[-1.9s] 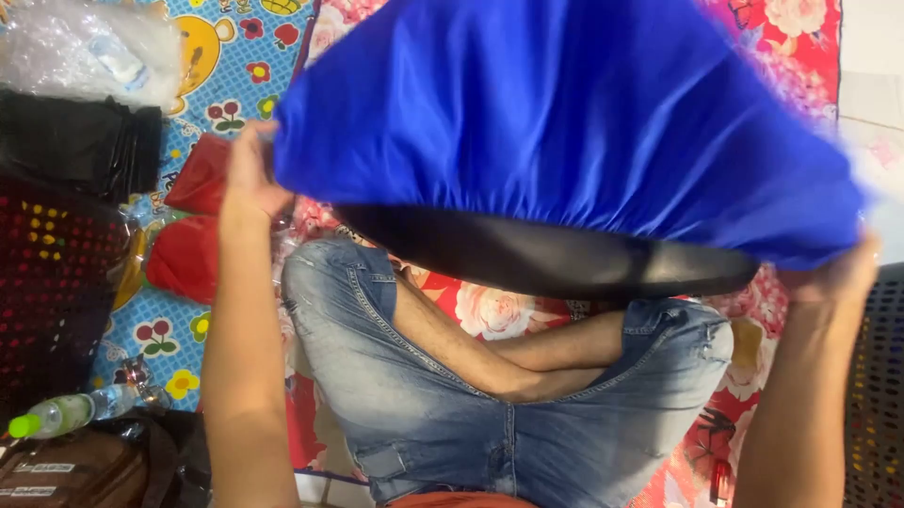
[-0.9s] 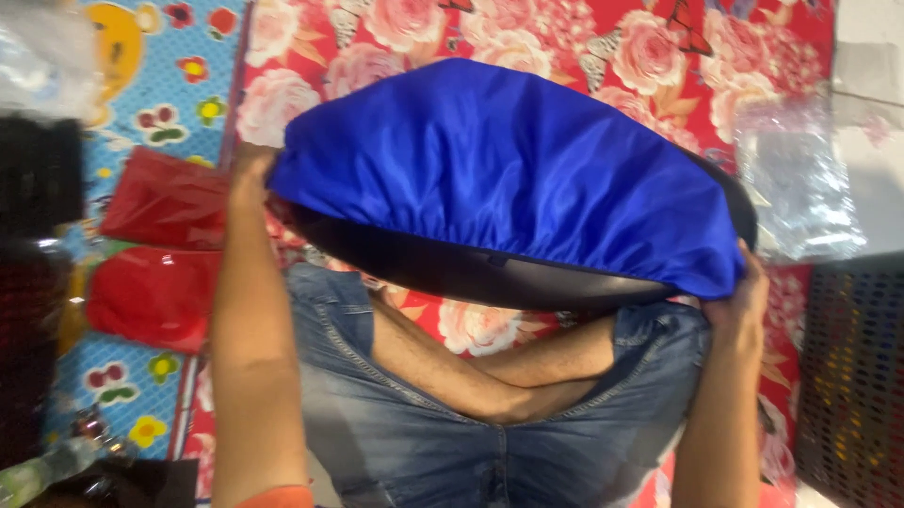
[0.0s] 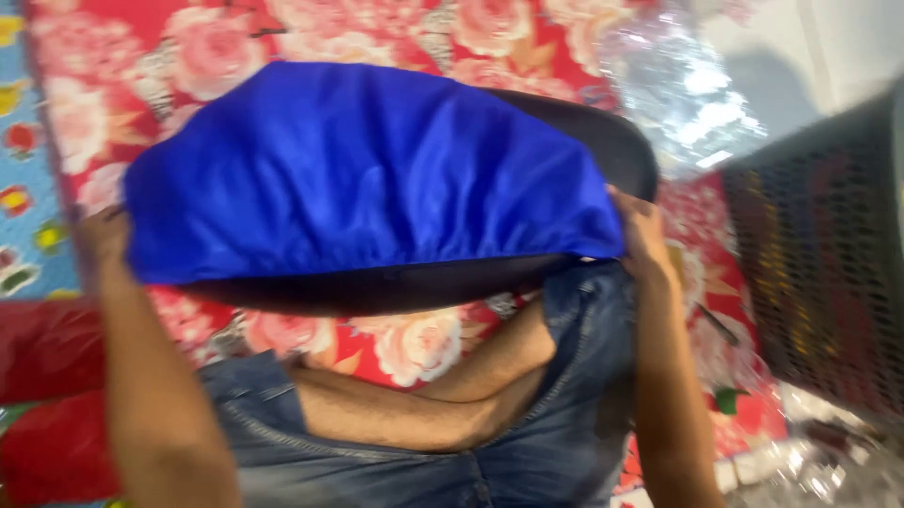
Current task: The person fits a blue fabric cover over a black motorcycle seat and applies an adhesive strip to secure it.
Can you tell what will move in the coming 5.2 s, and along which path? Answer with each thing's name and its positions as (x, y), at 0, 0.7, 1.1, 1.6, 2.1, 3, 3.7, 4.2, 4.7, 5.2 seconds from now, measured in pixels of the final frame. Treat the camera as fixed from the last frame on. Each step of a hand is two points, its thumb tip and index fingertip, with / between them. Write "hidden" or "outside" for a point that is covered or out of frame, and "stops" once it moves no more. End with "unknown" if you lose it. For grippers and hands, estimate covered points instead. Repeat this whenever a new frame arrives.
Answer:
left hand: (121, 206)/(128, 199) (151, 176)/(148, 170) (143, 205)/(146, 211) (154, 256)/(158, 233) (149, 259)/(168, 284) (147, 212)/(153, 208) (139, 237)/(165, 218) (157, 254)/(163, 240) (167, 253)/(181, 259) (112, 269)/(148, 275)
right hand: (605, 189)/(597, 185) (629, 176)/(624, 177) (617, 179)/(611, 180) (615, 186)/(607, 181) (614, 182)/(601, 176) (615, 178)/(604, 177) (613, 183)/(599, 182) (611, 183)/(602, 186) (612, 182)/(596, 177) (610, 179)/(595, 174)

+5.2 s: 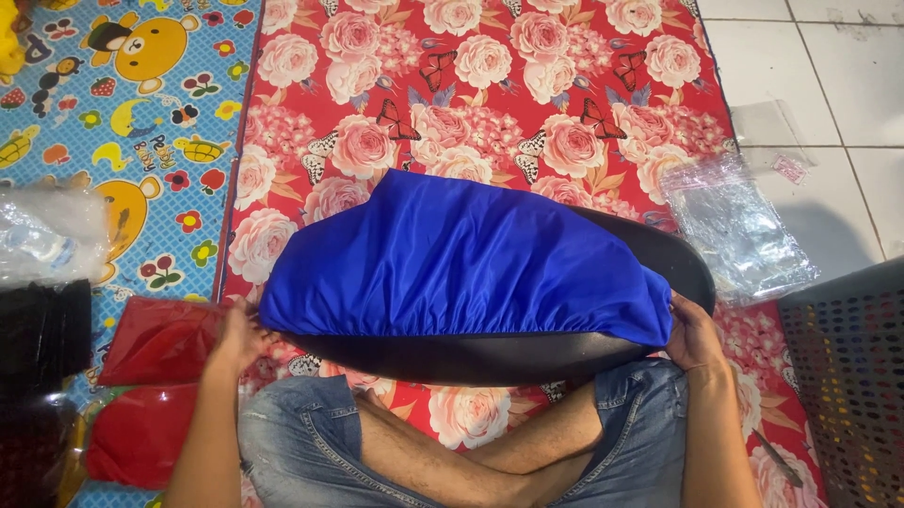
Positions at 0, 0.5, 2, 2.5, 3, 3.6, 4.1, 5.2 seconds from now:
blue fabric seat cover: (463, 262) (470, 261) (473, 266) (483, 269) (476, 271) (486, 268) (513, 276) (527, 287)
left hand: (248, 294)/(267, 305) (273, 350)/(280, 336) (294, 361)/(296, 353) (288, 236)/(287, 252) (323, 229)/(299, 240) (310, 224)/(291, 238) (299, 261)/(305, 281) (479, 347)/(487, 344)
right hand: (672, 296)/(657, 289) (671, 295)/(657, 289) (671, 294)/(656, 284) (677, 290)/(665, 289) (682, 293)/(668, 292) (736, 300)/(721, 295) stops

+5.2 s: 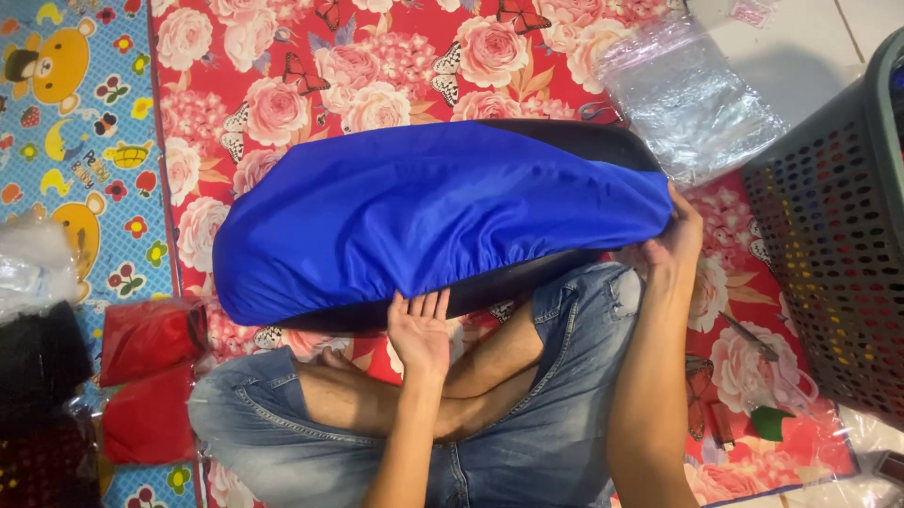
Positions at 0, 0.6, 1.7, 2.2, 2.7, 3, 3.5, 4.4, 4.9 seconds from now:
blue fabric seat cover: (438, 219) (441, 234) (469, 228) (492, 189) (479, 189) (482, 182) (460, 197) (535, 169) (537, 166)
left hand: (395, 288)/(407, 284) (425, 310)/(432, 315) (648, 205)/(613, 206) (614, 130)/(556, 119) (683, 131)/(656, 127) (671, 117)/(659, 115) (646, 129)/(632, 122) (684, 101)/(666, 124) (684, 106)/(663, 106)
right hand: (666, 186)/(653, 186) (674, 190)/(665, 184) (705, 204)/(704, 198) (655, 182)/(653, 181) (664, 176)/(666, 177) (670, 191)/(658, 203) (673, 201)/(664, 203) (700, 184)/(684, 170) (730, 160)/(712, 180)

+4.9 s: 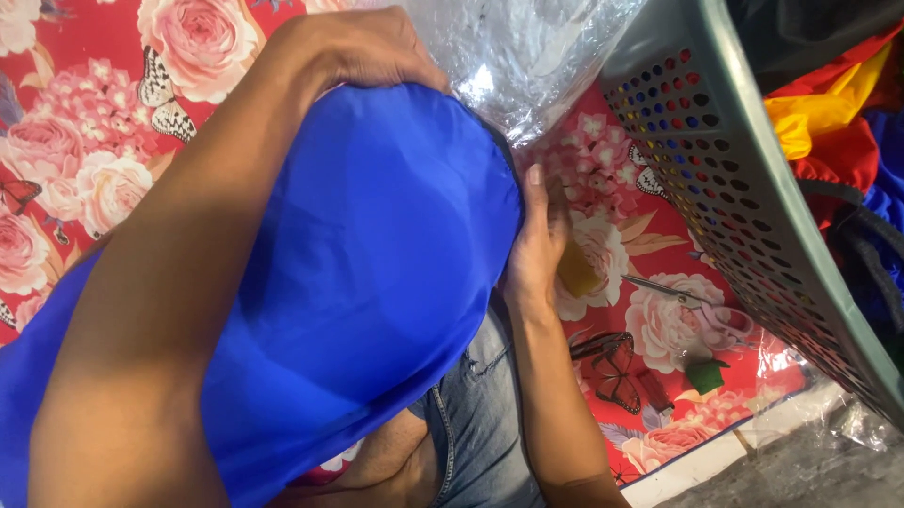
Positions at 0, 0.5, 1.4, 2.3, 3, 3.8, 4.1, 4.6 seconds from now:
blue fabric seat cover: (268, 310) (269, 310) (254, 306) (189, 398) (188, 384) (172, 399) (167, 399) (198, 368)
left hand: (448, 95)/(418, 109) (454, 102)/(438, 113) (287, 261)/(281, 259) (236, 458)/(273, 433) (287, 448)/(299, 432) (260, 450)/(290, 477) (262, 445)/(289, 448) (266, 442)/(289, 449)
right hand: (537, 169)/(546, 161) (518, 186)/(513, 216) (495, 172)/(506, 180) (290, 456)/(275, 465) (312, 447)/(303, 457) (310, 448)/(304, 464) (297, 433)/(288, 450) (125, 244)/(164, 230)

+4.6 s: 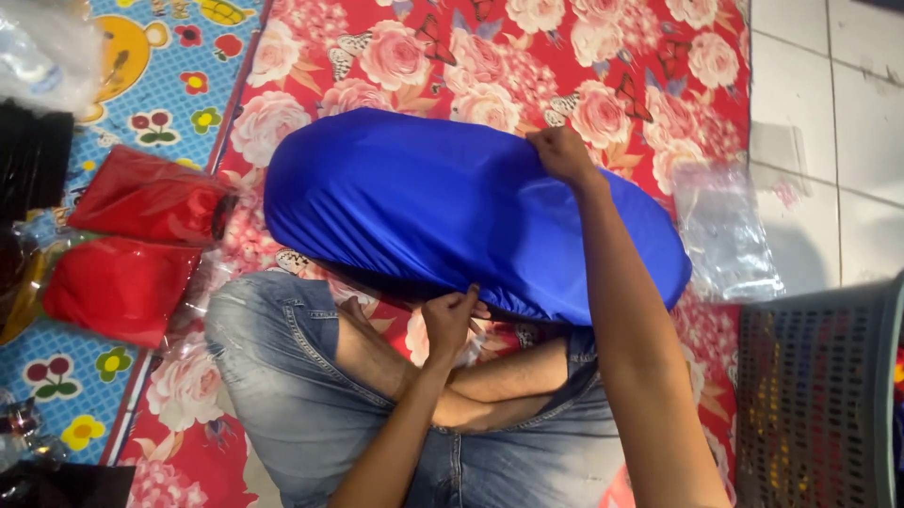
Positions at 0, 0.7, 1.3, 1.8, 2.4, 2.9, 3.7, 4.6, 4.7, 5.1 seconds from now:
blue fabric seat cover: (473, 214) (463, 214) (470, 214) (472, 215) (474, 214) (484, 218) (498, 226) (485, 216) stops
small yellow sponge: (674, 378) (674, 378) (674, 378) (674, 378) (674, 378) (674, 378) (699, 347) (603, 274) (613, 280) (700, 292)
left hand: (478, 288)/(483, 307) (482, 288)/(488, 306) (481, 289)/(489, 309) (480, 290)/(489, 308) (477, 302)/(484, 314) (466, 309)/(476, 309) stops
right hand: (529, 135)/(536, 148) (525, 159)/(514, 159) (521, 121)/(528, 117) (514, 134)/(516, 127) (532, 142)/(536, 133) (713, 404)/(728, 397) (724, 355)/(715, 347) (610, 295)/(613, 280) (625, 295)/(626, 286) (702, 301)/(711, 294)

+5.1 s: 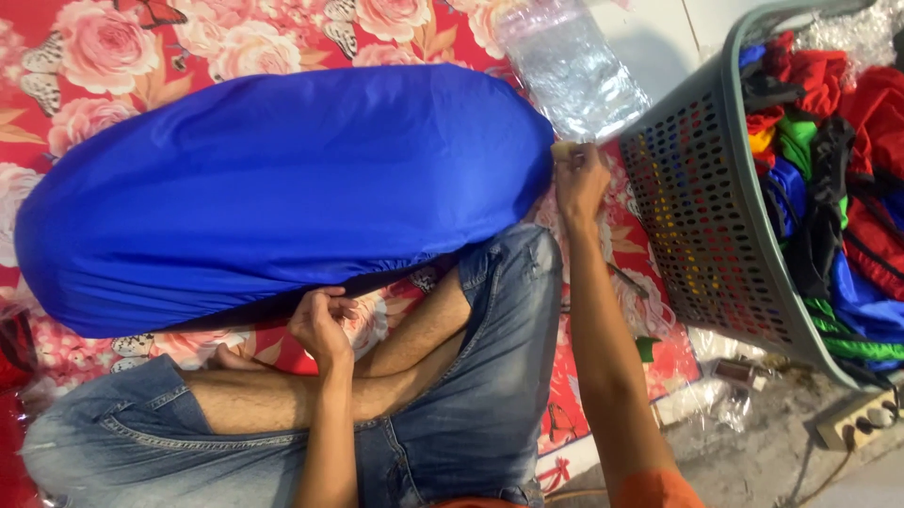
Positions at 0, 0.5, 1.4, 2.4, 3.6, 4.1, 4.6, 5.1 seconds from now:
blue fabric seat cover: (282, 195) (284, 194) (272, 195) (284, 191) (267, 198) (269, 198) (274, 199) (266, 212)
small yellow sponge: (564, 151) (511, 128) (512, 69) (514, 86) (561, 149) (564, 168) (558, 167) (501, 210)
left hand: (329, 296)/(343, 291) (332, 296)/(346, 290) (329, 292)/(344, 293) (323, 293)/(339, 296) (326, 294)/(341, 293) (331, 294)/(345, 293) (308, 286)/(337, 296) (306, 250)/(326, 274)
right hand: (564, 161)/(570, 149) (520, 138)/(513, 129) (508, 71)/(510, 66) (515, 91)/(518, 92) (558, 147)/(562, 151) (566, 177)/(572, 163) (556, 175)/(570, 166) (501, 221)/(513, 210)

